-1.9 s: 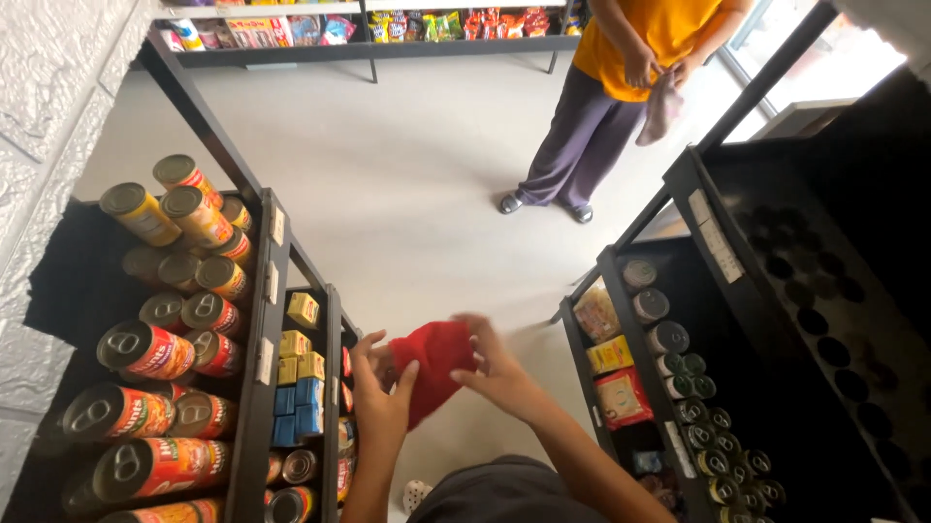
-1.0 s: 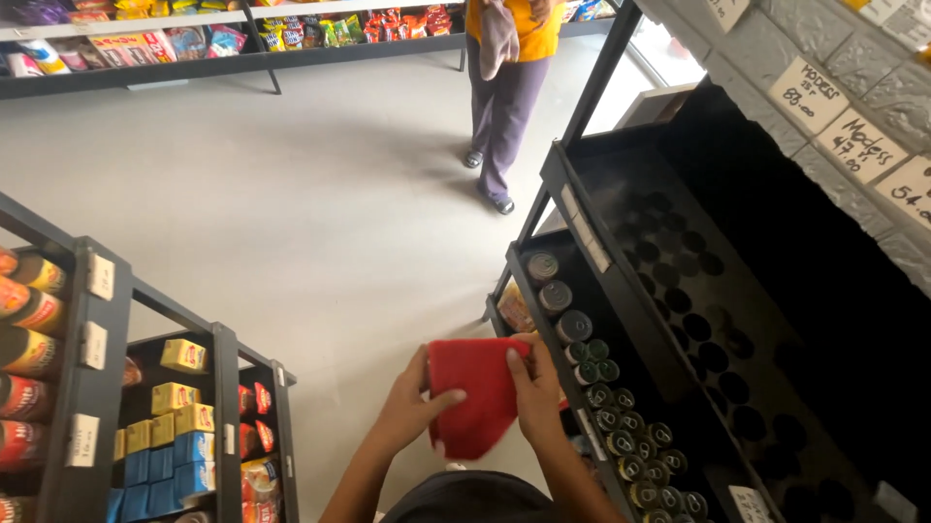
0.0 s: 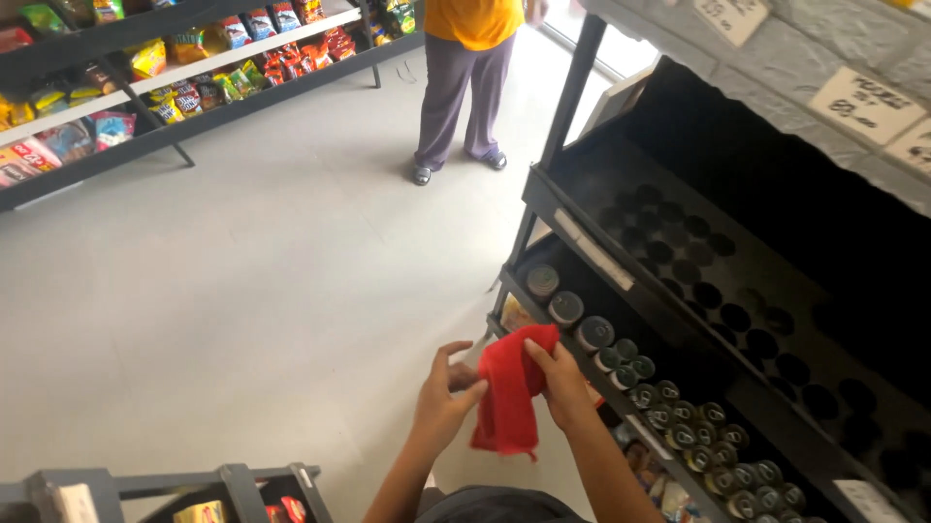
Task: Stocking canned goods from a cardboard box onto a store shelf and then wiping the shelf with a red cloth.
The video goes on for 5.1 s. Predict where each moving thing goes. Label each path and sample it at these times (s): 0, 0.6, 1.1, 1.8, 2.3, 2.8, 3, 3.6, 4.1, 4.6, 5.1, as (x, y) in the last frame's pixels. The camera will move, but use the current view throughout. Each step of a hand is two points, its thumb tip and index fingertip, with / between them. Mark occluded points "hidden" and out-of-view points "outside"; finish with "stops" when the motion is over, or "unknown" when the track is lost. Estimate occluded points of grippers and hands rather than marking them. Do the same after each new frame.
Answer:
red cloth: (512, 386) (430, 324) (425, 253) (412, 233) (491, 291) (559, 367) (608, 418) (730, 499) (888, 487) (878, 495) (853, 477)
left hand: (481, 386)/(469, 344) (405, 330)/(404, 291) (421, 246)/(429, 236) (426, 230)/(425, 233) (444, 254)/(450, 256) (529, 316)/(531, 316) (596, 398)/(607, 373) (738, 495)/(748, 473) (868, 482)/(904, 463) (854, 485)/(880, 461) (878, 455)/(854, 433)
right hand: (534, 347)/(527, 340) (457, 325)/(470, 303) (422, 274)/(429, 227) (375, 246)/(432, 207) (474, 301)/(507, 275) (553, 383)/(586, 352) (591, 440)/(636, 418) (735, 520)/(775, 519) outside outside outside

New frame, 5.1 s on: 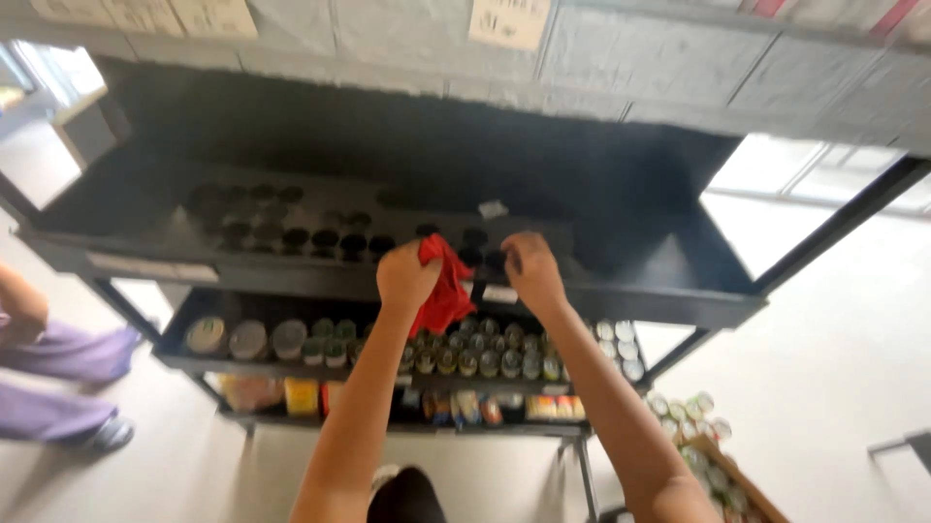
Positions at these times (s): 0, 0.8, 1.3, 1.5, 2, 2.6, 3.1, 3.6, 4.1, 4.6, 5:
red cloth: (444, 288) (445, 272) (449, 292) (458, 364) (460, 377) (507, 340) (520, 345) (538, 355) (546, 349) (546, 348) (553, 404)
small white price label: (492, 209) (512, 246) (527, 273) (533, 320) (522, 327) (581, 321) (596, 316) (581, 318) (583, 311) (586, 305) (588, 300)
left hand: (439, 263)/(425, 261) (436, 246)/(428, 236) (438, 285)/(437, 268) (443, 356)/(444, 334) (466, 346)/(459, 346) (558, 326)/(556, 291) (564, 327)/(553, 303) (564, 330)/(555, 313) (560, 319)/(558, 316) (557, 317)/(558, 308) (554, 361)/(549, 348)
right hand: (510, 258)/(502, 252) (490, 223)/(486, 217) (534, 271)/(530, 258) (538, 310)/(533, 307) (532, 333)/(529, 311) (596, 329)/(593, 314) (612, 321)/(609, 305) (599, 308)/(590, 300) (600, 309)/(591, 303) (620, 320)/(618, 295) (564, 365)/(562, 357)

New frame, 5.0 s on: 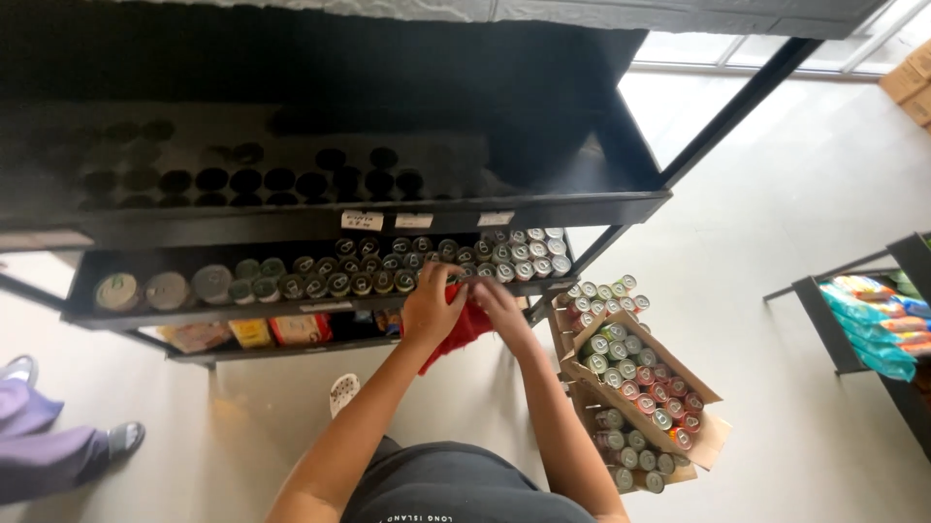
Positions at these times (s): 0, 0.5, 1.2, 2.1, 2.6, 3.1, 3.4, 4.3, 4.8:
red cloth: (461, 327) (410, 403) (217, 420) (230, 319) (206, 287) (66, 311) (85, 307) outside outside
left hand: (461, 285)/(456, 273) (392, 390)/(388, 386) (185, 441)/(191, 431) (132, 424)/(144, 419) (46, 382)/(58, 377) outside outside outside outside
right hand: (467, 290)/(470, 280) (409, 376)/(412, 364) (209, 425)/(236, 402) (232, 328)/(262, 303) (211, 282)/(233, 275) (83, 300)/(105, 294) (92, 308)/(117, 297) outside outside

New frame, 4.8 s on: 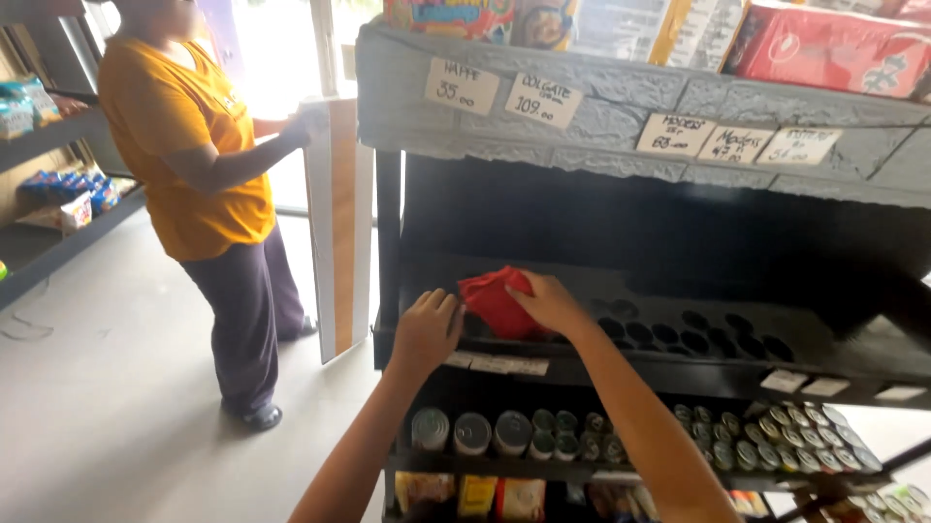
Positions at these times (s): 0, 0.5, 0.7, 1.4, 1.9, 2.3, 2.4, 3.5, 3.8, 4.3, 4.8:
red cloth: (502, 302) (479, 269) (449, 280) (442, 266) (459, 344) (449, 228) (429, 260) (440, 289) (502, 335) (516, 471) (526, 386)
left hand: (462, 311)/(452, 312) (463, 304)/(446, 297) (460, 304)/(443, 291) (438, 308)/(442, 312) (438, 312)/(439, 313) (446, 305)/(444, 307) (445, 306)/(440, 297) (460, 314)/(446, 307) (449, 334)/(447, 338) (505, 435)/(485, 411) (518, 388)/(502, 356)
right hand: (512, 290)/(512, 277) (450, 280)/(460, 267) (446, 312)/(434, 302) (424, 282)/(429, 272) (435, 328)/(436, 338) (445, 243)/(455, 236) (417, 276)/(423, 256) (445, 329)/(437, 331) (507, 334)/(521, 343) (538, 435)/(521, 456) (529, 351)/(516, 361)

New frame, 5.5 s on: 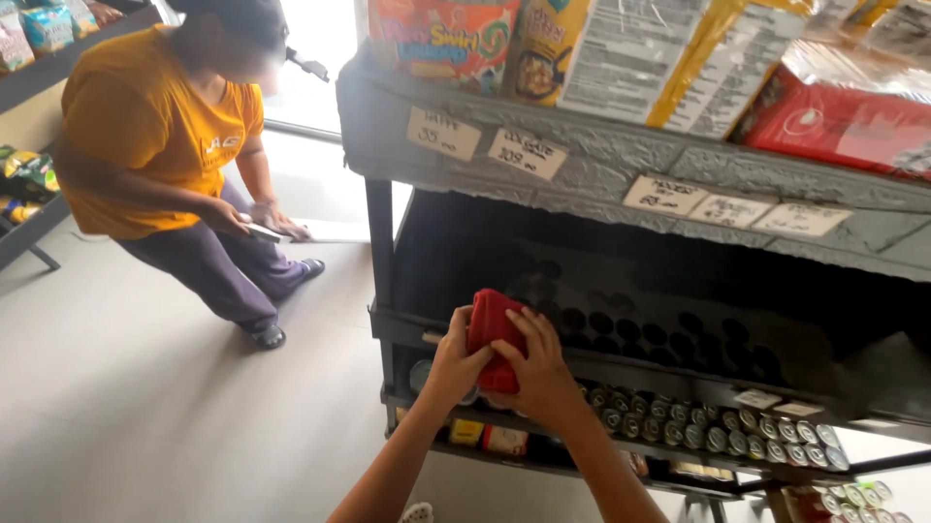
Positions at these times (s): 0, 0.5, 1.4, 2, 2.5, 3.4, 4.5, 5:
red cloth: (496, 338) (547, 495) (528, 327) (553, 248) (528, 303) (534, 302) hidden (601, 344)
left hand: (492, 348)/(482, 312) (539, 501)/(533, 445) (465, 305)/(446, 288) (474, 311)/(449, 303) (472, 309)/(448, 300) (466, 295)/(450, 301) (475, 283)/(458, 263) (468, 300)/(451, 297)
right hand: (485, 389)/(495, 343) outside/(548, 507) (546, 332)/(530, 311) (566, 255)/(562, 240) (549, 304)/(532, 295) (539, 293)/(529, 277) (453, 268)/(444, 265) (590, 349)/(577, 335)

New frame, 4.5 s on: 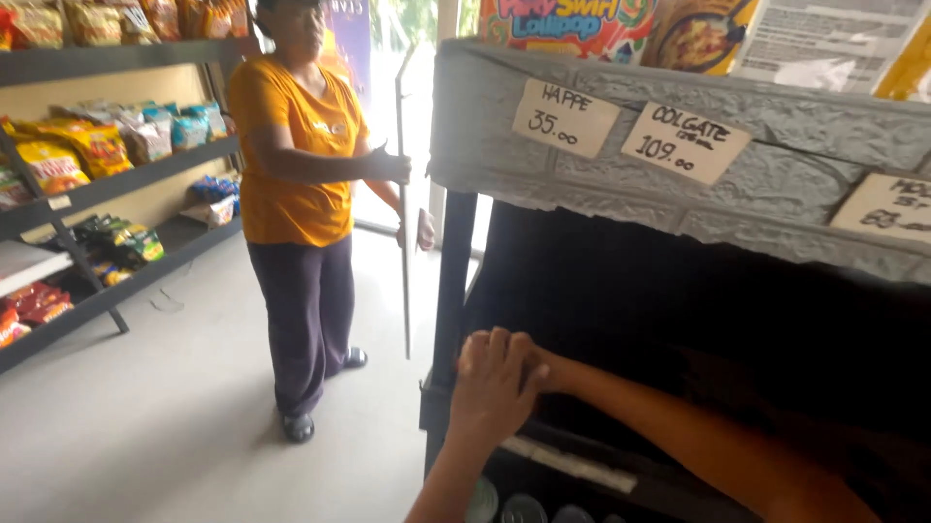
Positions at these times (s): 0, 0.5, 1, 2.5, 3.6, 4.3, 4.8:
red cloth: hidden (722, 487) (748, 500) outside outside outside outside
left hand: (540, 373)/(518, 344) (530, 397)/(506, 392) (748, 513)/(716, 472) outside outside outside outside
right hand: (506, 362)/(496, 358) (707, 493)/(681, 468) (760, 507)/(756, 461) outside outside outside outside

